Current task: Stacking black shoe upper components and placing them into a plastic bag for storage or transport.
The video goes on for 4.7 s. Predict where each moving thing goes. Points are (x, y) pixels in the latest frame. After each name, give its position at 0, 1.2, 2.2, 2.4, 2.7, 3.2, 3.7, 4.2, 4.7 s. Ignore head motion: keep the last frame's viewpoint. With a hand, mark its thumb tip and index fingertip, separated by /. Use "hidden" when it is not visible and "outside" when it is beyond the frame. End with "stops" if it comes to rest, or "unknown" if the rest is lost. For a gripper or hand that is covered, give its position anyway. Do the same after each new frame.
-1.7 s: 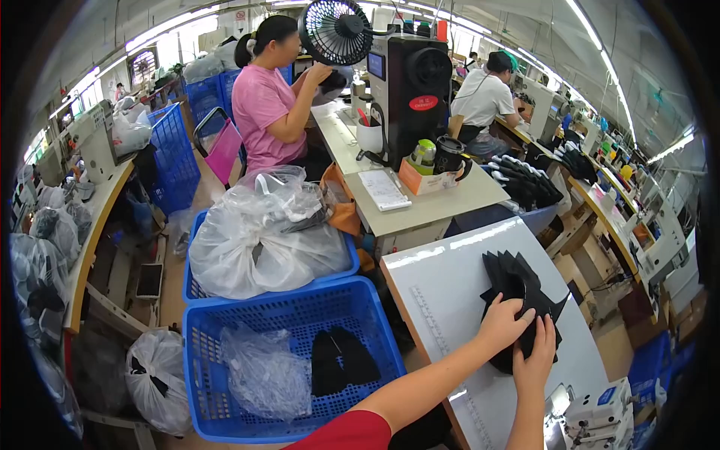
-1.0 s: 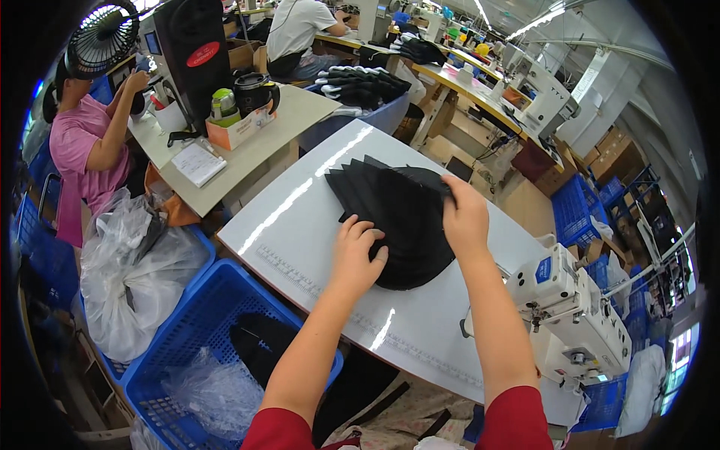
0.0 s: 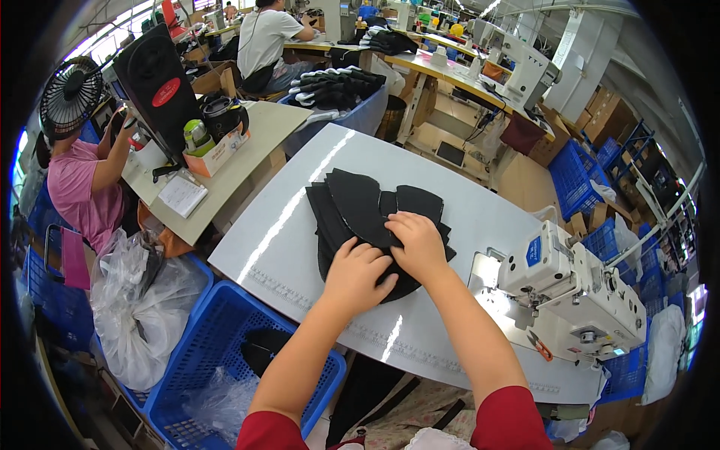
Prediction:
stack of black shoe uppers: (371, 231) (351, 293) (346, 291) (354, 290) (350, 294) (366, 302) (369, 305) (375, 292) (371, 285)
clear plastic bag: (222, 405) (222, 405) (226, 411) (188, 393) (92, 223) (343, 228) (348, 224) (331, 210) (322, 226)
left hand: (384, 281)/(384, 271) (356, 335)/(366, 317) (219, 406)/(219, 406) (167, 376)/(162, 371) (144, 208)/(133, 189) (277, 249)/(297, 237) (303, 262)/(306, 252) (332, 253)/(334, 228) (234, 266)/(257, 254)
right hand: (396, 242)/(390, 224) (392, 343)/(381, 314) (382, 344)/(378, 318) (384, 344)/(381, 314) (382, 348)/(368, 323) (383, 351)/(369, 323) (381, 351)/(367, 323) (378, 355)/(364, 324) (373, 353)/(360, 321)

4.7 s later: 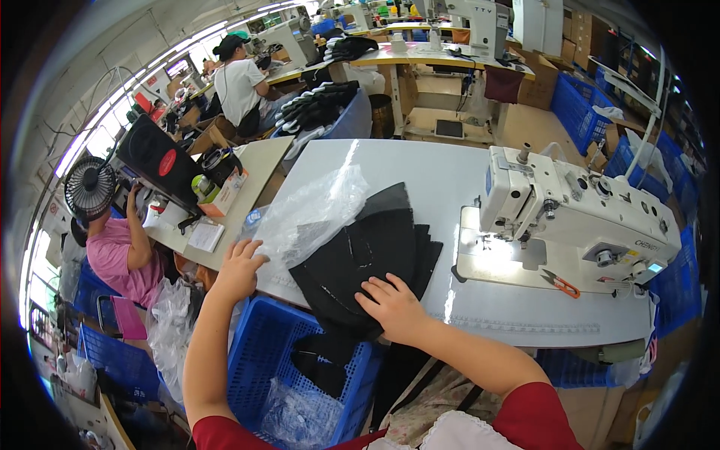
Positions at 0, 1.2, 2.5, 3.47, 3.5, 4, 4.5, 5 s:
stack of black shoe uppers: (362, 261) (381, 309) (390, 282) (415, 237) (415, 237) (423, 240) (415, 247) (403, 240)
clear plastic bag: (306, 223) (287, 250) (287, 250) (287, 250) (287, 250) (296, 247) (293, 258) (285, 255)
left hand: (252, 275)/(267, 261) (355, 331)/(350, 315) (385, 329)/(339, 278) (456, 307)/(446, 265) (455, 307)/(447, 266) (373, 279)/(363, 262) (373, 284)/(359, 267) (321, 265)/(324, 267)
right hand: (383, 324)/(359, 295) (416, 384)/(397, 343) (423, 312)/(420, 271) (427, 244)/(425, 246) (428, 244)/(426, 247) (437, 243)/(428, 239) (429, 255)/(423, 240) (420, 292)/(428, 247)

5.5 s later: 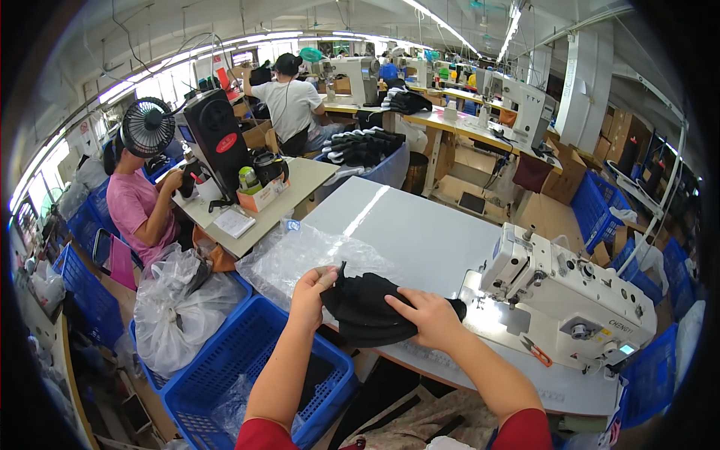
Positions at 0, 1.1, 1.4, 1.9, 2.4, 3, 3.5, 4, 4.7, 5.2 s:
stack of black shoe uppers: (374, 308) (360, 293) (394, 302) (387, 296) (383, 280) (371, 257) (355, 261) (353, 263) (349, 253) (348, 260)
clear plastic bag: (304, 261) (297, 286) (328, 231) (373, 243) (379, 254) (369, 257) (350, 264) (346, 267) (351, 263) (365, 279)
left hand: (332, 271)/(334, 271) (389, 269)/(386, 262) (399, 282)/(398, 277) (334, 276)/(333, 267) (353, 305)/(350, 297) (393, 314)/(408, 301) (353, 318)/(363, 305) (355, 329)/(365, 315) (364, 333)/(375, 319) (361, 380)/(366, 347)
right hand: (411, 332)/(391, 295) (370, 315)/(376, 293) (393, 287)/(393, 284) (395, 290)/(396, 284) (403, 273)/(398, 270) (364, 283)/(386, 240) (363, 301)/(381, 255) (347, 314)/(352, 279) (338, 306)/(337, 276) (408, 359)/(404, 338)

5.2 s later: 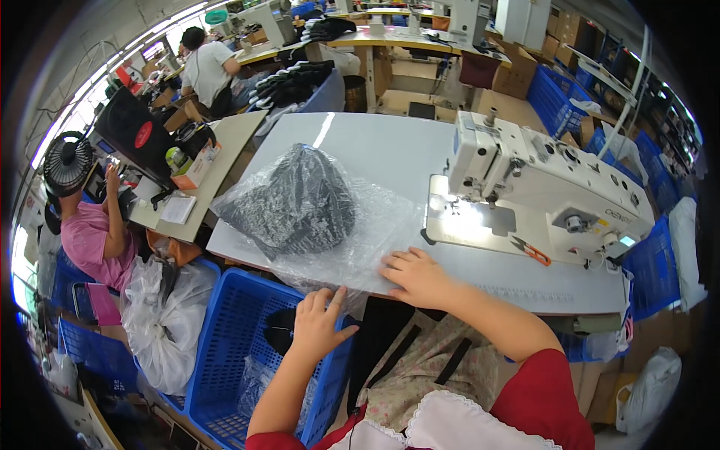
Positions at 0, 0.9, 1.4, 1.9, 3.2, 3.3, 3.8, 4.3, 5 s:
stack of black shoe uppers: (295, 205) (309, 268) (322, 377) (400, 372) (360, 328) (364, 328) (357, 332) (354, 334) (362, 328)
clear plastic bag: (318, 219) (325, 285) (349, 396) (418, 373) (364, 319) (366, 318) (352, 324) (343, 328) (354, 324)
left hand: (353, 329)/(345, 293) (264, 363)/(262, 346) (159, 440)/(161, 407) (373, 426)/(391, 404) (340, 242)/(348, 238) (339, 231)/(353, 234) (318, 234)/(343, 240) (343, 266)/(342, 246) (353, 269)/(352, 242)
right hand: (393, 292)/(382, 270) (431, 279)/(421, 276) (475, 264)/(461, 260) (393, 207)/(391, 222) (342, 246)/(330, 231) (359, 227)/(344, 213) (355, 246)/(340, 239) (370, 267)/(348, 242) (360, 268)/(339, 246)

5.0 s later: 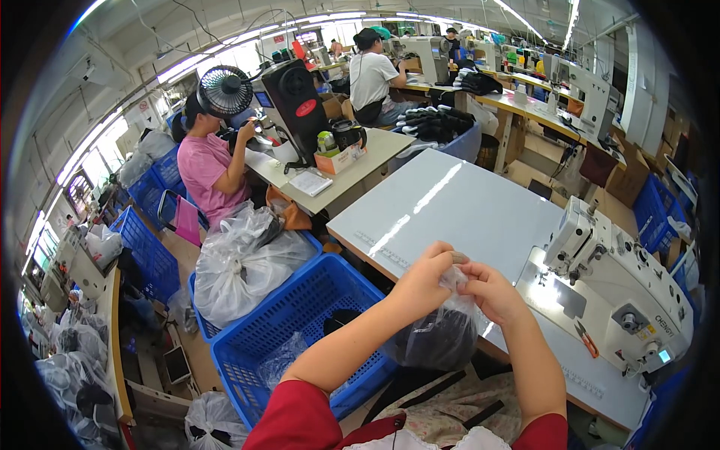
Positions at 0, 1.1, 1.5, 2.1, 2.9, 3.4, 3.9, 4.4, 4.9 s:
stack of black shoe uppers: (433, 340) (445, 343) (442, 341) (433, 347) (451, 381) (564, 359) hidden hidden hidden
clear plastic bag: (435, 328) (446, 334) (442, 332) (434, 339) (461, 371) (574, 348) hidden hidden hidden
left hand: (457, 284)/(467, 262) (433, 313)/(416, 308) (412, 351)/(391, 345) (411, 367)/(389, 359) (488, 341)/(478, 333) (595, 299)/(607, 281) unknown
right hand: (462, 286)/(451, 265) (463, 291)/(469, 289) (464, 292)/(468, 288) (463, 288)/(466, 286) (470, 371)/(493, 324) (585, 337)/(575, 312) unknown

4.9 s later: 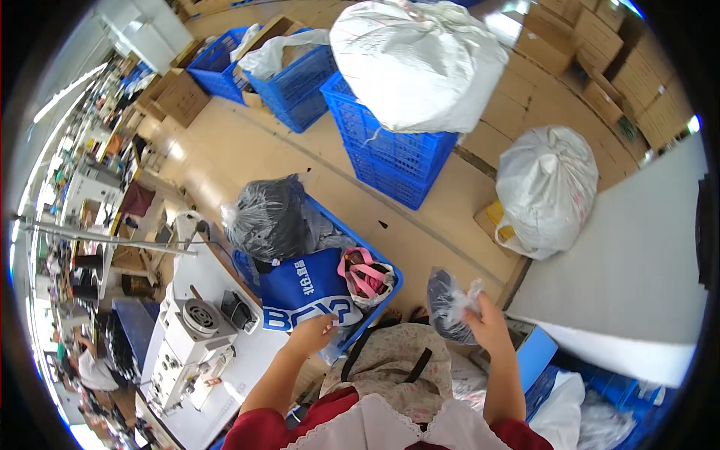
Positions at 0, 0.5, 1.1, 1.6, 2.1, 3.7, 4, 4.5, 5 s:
stack of black shoe uppers: (452, 309) (340, 255) (345, 255) (340, 252) (340, 252) (340, 252) (340, 252) (340, 252) hidden
clear plastic bag: (453, 307) (340, 258) (346, 259) (338, 255) (338, 255) (338, 255) (338, 255) (338, 255) hidden
large knotted bag of black fabric pieces: (268, 218) (268, 218) (277, 217) (255, 198) (185, 175) outside outside outside outside
left hand: (335, 330)/(336, 321) (282, 289)/(276, 283) (251, 221)/(240, 220) (217, 185)/(223, 191) (109, 206)/(120, 196) outside outside outside outside
right hand: (463, 312)/(473, 295) (361, 276)/(352, 264) (381, 293)/(369, 276) (380, 293)/(365, 276) (357, 296)/(348, 280) outside outside outside outside

